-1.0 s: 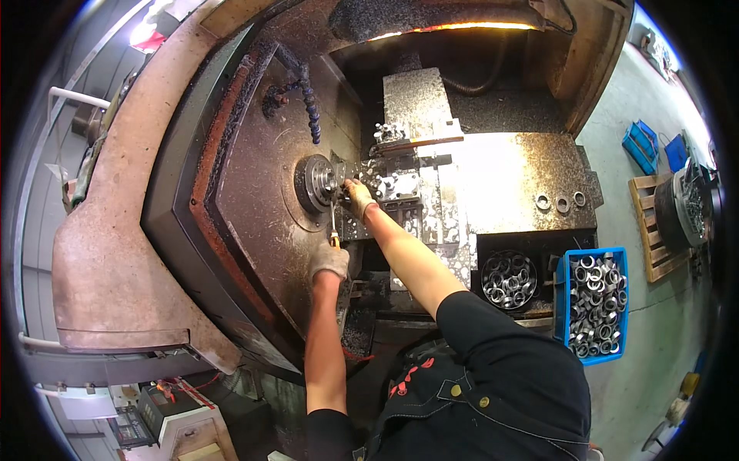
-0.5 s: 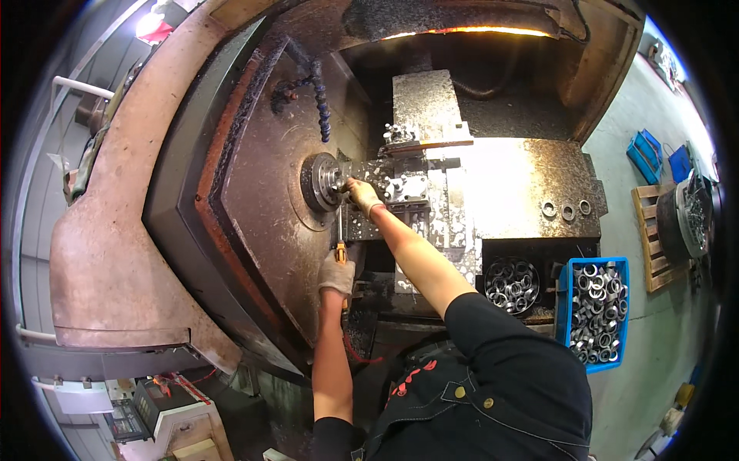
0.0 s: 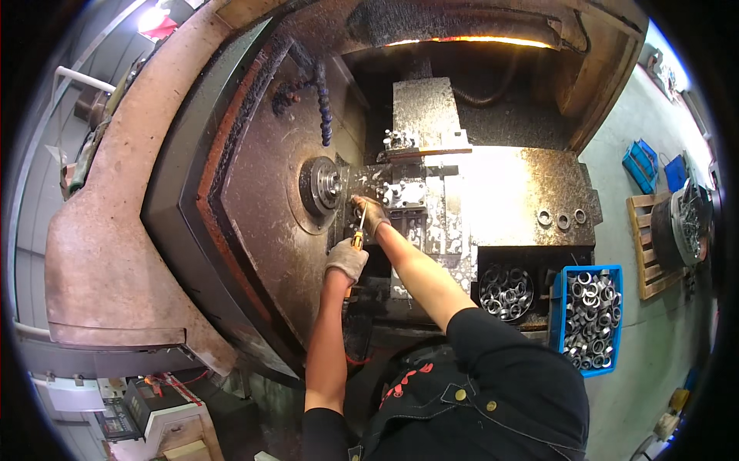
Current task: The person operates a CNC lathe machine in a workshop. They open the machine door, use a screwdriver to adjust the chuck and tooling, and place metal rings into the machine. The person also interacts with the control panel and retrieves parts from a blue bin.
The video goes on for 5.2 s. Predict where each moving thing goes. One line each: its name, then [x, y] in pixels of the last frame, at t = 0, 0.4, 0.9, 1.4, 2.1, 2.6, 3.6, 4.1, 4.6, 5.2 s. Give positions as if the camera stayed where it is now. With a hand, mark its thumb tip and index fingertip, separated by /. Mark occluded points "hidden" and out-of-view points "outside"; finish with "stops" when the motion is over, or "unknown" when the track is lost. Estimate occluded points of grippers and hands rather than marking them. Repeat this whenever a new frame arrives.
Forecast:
orange-handled screwdriver: [358, 236] [347, 231] [341, 247] [348, 337] [208, 368] [200, 371] [380, 215] [374, 183] [400, 322] [221, 362]
metal ring blank: hidden [353, 201] [340, 187] [344, 181] [342, 178] [341, 181] stops
dark sliding lathe door with warning label: [187, 233] [187, 233] [187, 233] [187, 233] [187, 233] [187, 233] [187, 233] [187, 233] [187, 233] [241, 328]
left hand: [361, 253]/[356, 252] [352, 242]/[346, 240] [346, 261]/[340, 257] [364, 347]/[358, 336] [212, 372]/[205, 360] [211, 372]/[198, 362] [379, 231]/[377, 230] [376, 198]/[370, 196] [400, 331]/[400, 324] [233, 371]/[216, 356]
right hand: [354, 197]/[352, 199] [350, 196]/[348, 198] [339, 187]/[339, 185] [340, 184]/[345, 174] [345, 179]/[346, 173] [345, 183]/[347, 174] [427, 311]/[423, 302] [459, 306]/[456, 298] [413, 337]/[409, 325] [345, 379]/[340, 361]

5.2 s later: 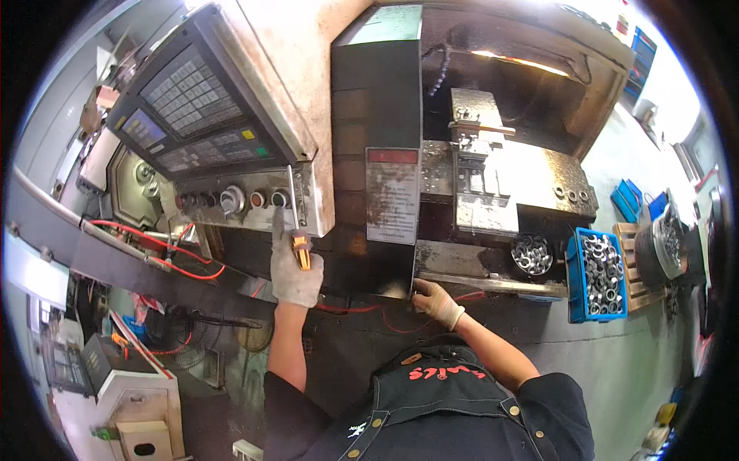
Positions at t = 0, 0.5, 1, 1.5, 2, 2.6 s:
orange-handled screwdriver: [299, 237] [280, 224] [414, 318] [492, 325] [549, 390] [518, 417]
machined metal ring: hidden hidden hidden [567, 332] [584, 398] [539, 440]
dark sliding lathe door with warning label: [372, 173] [372, 160] [492, 189] [602, 243] stops
left hand: [308, 254]/[295, 228] [284, 247]/[279, 215] [418, 331]/[419, 292] [485, 336]/[509, 315] [542, 391]/[549, 389] [510, 422]/[516, 416]
right hand: [413, 299]/[405, 284] [405, 304]/[397, 283] [480, 311]/[469, 289] [572, 327]/[571, 318] [600, 396]/[587, 393] [538, 447]/[541, 441]

